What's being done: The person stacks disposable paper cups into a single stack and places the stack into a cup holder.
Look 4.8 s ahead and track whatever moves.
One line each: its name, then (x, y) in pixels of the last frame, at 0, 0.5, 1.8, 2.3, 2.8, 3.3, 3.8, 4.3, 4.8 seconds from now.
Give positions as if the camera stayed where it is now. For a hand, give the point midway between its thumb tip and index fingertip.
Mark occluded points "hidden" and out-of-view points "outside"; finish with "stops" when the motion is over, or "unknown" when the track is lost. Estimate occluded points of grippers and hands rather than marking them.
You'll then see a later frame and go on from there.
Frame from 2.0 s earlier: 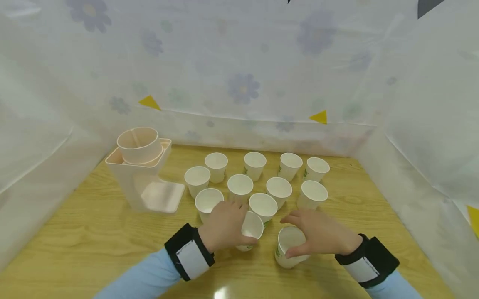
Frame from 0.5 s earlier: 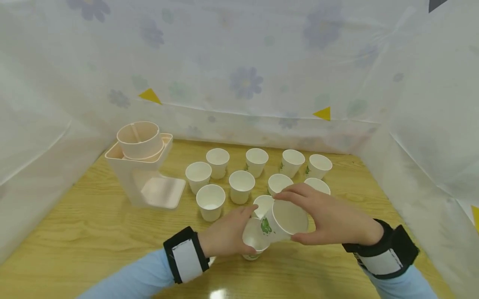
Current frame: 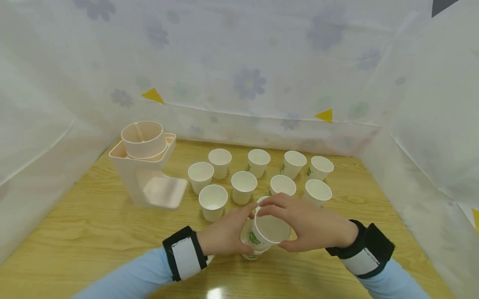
white paper cup with green print: (252, 248) (250, 251) (252, 250) (253, 250) (255, 246) (256, 245) (262, 236) stops
white paper cup with green print: (268, 228) (261, 233) hidden (258, 236) (258, 235) (259, 234) (264, 225) (265, 220) (262, 223)
white paper cup with green print: (264, 201) (264, 201) (264, 201) (264, 201) (269, 211) (273, 208) (284, 198) (290, 193) (279, 200)
left hand: (259, 227) (257, 225) (258, 224) (259, 225) (259, 227) (261, 227) (266, 220) (267, 215) (266, 214)

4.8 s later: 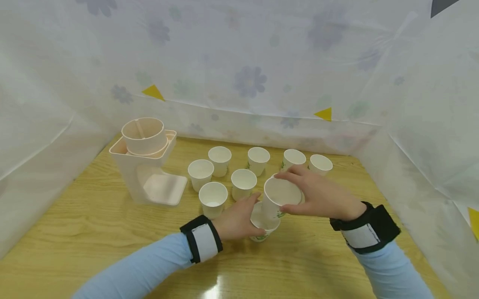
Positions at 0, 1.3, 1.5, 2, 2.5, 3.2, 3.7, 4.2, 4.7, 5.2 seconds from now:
white paper cup with green print: (280, 198) (269, 207) (269, 208) (268, 208) (267, 211) (264, 213) stops
right hand: (280, 195) (268, 205) (268, 205) (267, 205) (265, 209) (262, 214) (263, 215) (300, 177) (314, 186) (316, 188)

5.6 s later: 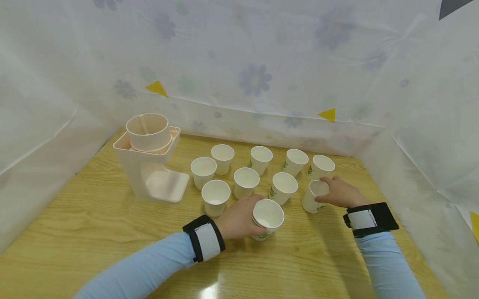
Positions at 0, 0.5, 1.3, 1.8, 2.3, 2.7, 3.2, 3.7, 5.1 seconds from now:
white paper cup with green print: (316, 196) (321, 190) (285, 194) (271, 201) (269, 205) (266, 208) (263, 211) (261, 212) (265, 214)
right hand: (319, 189) (324, 182) (290, 189) (278, 194) (273, 200) (272, 204) (268, 211) (268, 214) (287, 178)

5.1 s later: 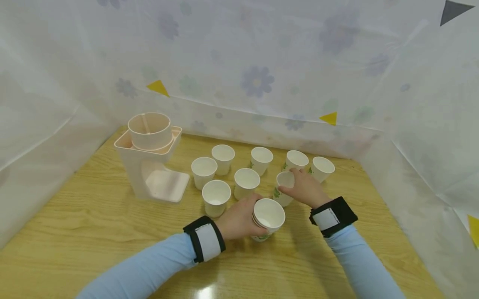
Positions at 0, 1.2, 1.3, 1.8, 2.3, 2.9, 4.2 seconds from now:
white paper cup with green print: (284, 188) (281, 202) (280, 205) (275, 209) (271, 211) stops
right hand: (288, 179) (281, 198) (280, 200) (275, 204) (271, 208) (270, 212) (326, 160)

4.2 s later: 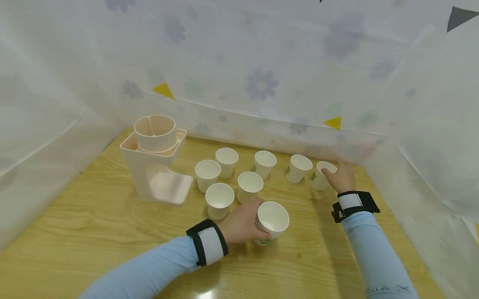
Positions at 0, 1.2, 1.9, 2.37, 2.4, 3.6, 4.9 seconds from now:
white paper cup with green print: (323, 175) (328, 177) (317, 174) (292, 195) (290, 197) (274, 215) (274, 217)
right hand: (330, 164) (337, 171) (326, 168) (301, 187) (299, 188) (280, 211) (303, 163)

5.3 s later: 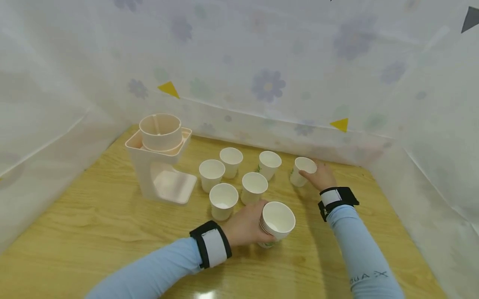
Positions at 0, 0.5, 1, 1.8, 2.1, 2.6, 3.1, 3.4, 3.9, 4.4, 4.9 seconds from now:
white paper cup with green print: (302, 171) (300, 172) (304, 175) (299, 187) (289, 203) (285, 207) (280, 214) stops
right hand: (308, 167) (309, 166) (310, 171) (300, 182) (289, 197) (286, 204) (279, 215) (279, 218) (279, 224) (283, 219) (282, 221)

